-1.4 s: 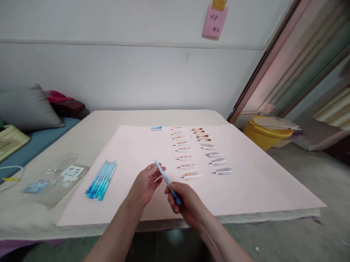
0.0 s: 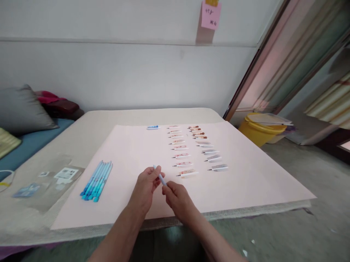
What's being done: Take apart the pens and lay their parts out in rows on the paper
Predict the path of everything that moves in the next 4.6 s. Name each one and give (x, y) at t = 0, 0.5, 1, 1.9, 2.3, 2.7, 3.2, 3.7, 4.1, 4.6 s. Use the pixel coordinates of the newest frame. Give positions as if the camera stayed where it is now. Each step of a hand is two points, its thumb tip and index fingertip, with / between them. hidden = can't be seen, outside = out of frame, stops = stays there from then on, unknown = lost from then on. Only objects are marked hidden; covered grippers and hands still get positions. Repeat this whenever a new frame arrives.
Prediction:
blue pen body with dark blue end: (164, 182) (167, 179) (170, 186) (186, 180) (186, 178) (185, 180) (185, 183) (183, 186) (189, 188) (189, 187)
pale blue pen barrel: hidden hidden (151, 170) (144, 168) (145, 168) (146, 168) (146, 168) (151, 172) stops
thin pen refill: hidden hidden (162, 178) (167, 174) (167, 172) (166, 174) (165, 177) (167, 179) stops
left hand: (160, 168)/(160, 172) (162, 170)/(164, 169) (152, 166)/(152, 168) (145, 167)/(145, 167) (146, 166)/(146, 166) (144, 167)/(145, 166) (146, 166)/(146, 167) (151, 169)/(151, 170) stops
right hand: (164, 185)/(166, 195) (167, 183)/(170, 194) (168, 185)/(167, 194) (181, 179)/(182, 185) (181, 178)/(182, 185) (180, 180)/(181, 186) (179, 181)/(180, 186) (177, 184)/(177, 186) (182, 184)/(181, 185) (182, 185)/(182, 185)

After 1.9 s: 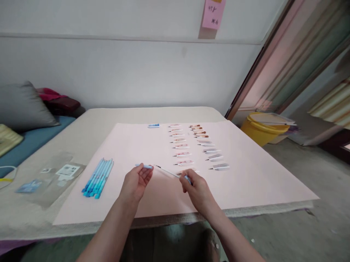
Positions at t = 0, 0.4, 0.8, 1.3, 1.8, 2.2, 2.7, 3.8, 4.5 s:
blue pen body with dark blue end: (187, 178) (187, 177) (186, 179) (186, 181) (184, 185) (190, 186) (190, 186) (192, 187) (182, 183)
pale blue pen barrel: (145, 166) (146, 166) (147, 166) (147, 166) (152, 170) (153, 171) (153, 171) (156, 172) (168, 175)
left hand: (145, 165)/(146, 165) (147, 164)/(147, 164) (145, 165)/(146, 164) (147, 164)/(147, 165) (152, 167)/(152, 168) (151, 168)/(152, 168) (152, 168)/(152, 168) (155, 169)/(156, 170) (167, 173)/(167, 172)

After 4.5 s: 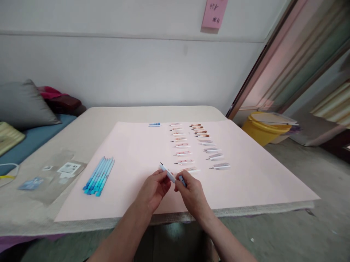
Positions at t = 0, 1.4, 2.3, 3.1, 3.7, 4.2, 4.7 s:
blue pen body with dark blue end: (182, 181) (182, 180) (180, 178) (180, 173) (163, 171) (145, 171) (138, 167)
pale blue pen barrel: (168, 174) (177, 185) (169, 180) (145, 169) (152, 173) (142, 172) (135, 168)
left hand: (168, 172)/(167, 171) (178, 180)/(179, 178) (172, 176)/(171, 175) (144, 166)/(141, 165) (152, 168)/(152, 168) (143, 166)/(143, 166) (136, 163)/(137, 162)
right hand: (178, 180)/(177, 182) (181, 176)/(179, 177) (175, 180)/(173, 180) (178, 168)/(177, 170) (163, 172)/(161, 172) (153, 170)/(151, 175) (151, 159)/(147, 160)

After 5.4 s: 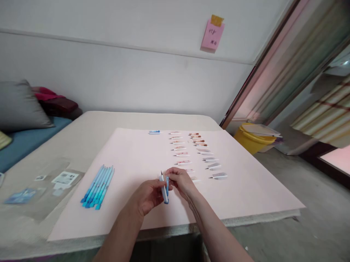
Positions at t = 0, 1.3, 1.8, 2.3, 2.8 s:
blue pen body with dark blue end: (167, 186) (159, 178) (162, 177) (162, 180) (159, 177)
pale blue pen barrel: (164, 189) (157, 180) (156, 180) (160, 183) (157, 179)
left hand: (165, 182)/(168, 182) (159, 174)/(159, 173) (159, 175)/(159, 176) (162, 178)/(161, 178) (158, 174)/(157, 174)
right hand: (168, 175)/(168, 175) (160, 181)/(160, 186) (165, 182)/(164, 185) (167, 185)/(165, 190) (171, 178)/(170, 187)

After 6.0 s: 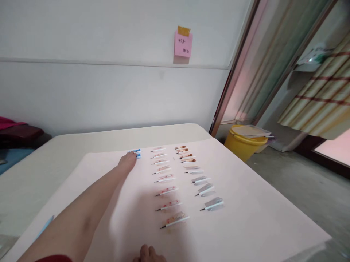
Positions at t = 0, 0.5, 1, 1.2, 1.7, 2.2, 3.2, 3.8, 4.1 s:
light blue pen body with teal end: hidden hidden hidden hidden hidden outside outside (123, 256) outside
left hand: (136, 158)/(137, 158) (121, 159)/(123, 155) outside (31, 260)/(33, 261) (48, 256)/(48, 257) (112, 244)/(116, 248) (114, 241)/(124, 237) (113, 237)/(125, 230) (112, 239)/(119, 239)

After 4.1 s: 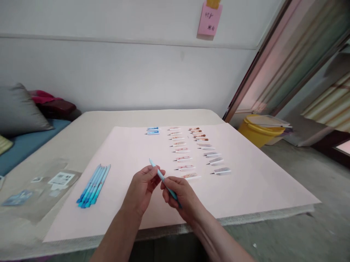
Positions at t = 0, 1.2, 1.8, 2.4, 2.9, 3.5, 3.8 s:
light blue pen body with teal end: (166, 184) (170, 183) (176, 177) (177, 177) (174, 180) (177, 187) (178, 188)
pale blue pen barrel: hidden (143, 169) (144, 170) (161, 174) (161, 176) (170, 186) (172, 186)
thin pen refill: hidden (159, 177) (162, 179) (160, 169) (159, 171) (168, 179) (170, 180)
left hand: (157, 167)/(159, 170) (143, 165)/(143, 168) (145, 166)/(143, 169) (160, 171)/(162, 171) (162, 175)/(163, 176) (174, 181)/(176, 178) (177, 183)/(179, 180)
right hand: (165, 179)/(163, 189) (169, 184)/(165, 186) (175, 186)/(172, 182) (172, 180)/(171, 180) (169, 183)/(171, 185) (172, 177)/(169, 181) (172, 178)/(169, 179)

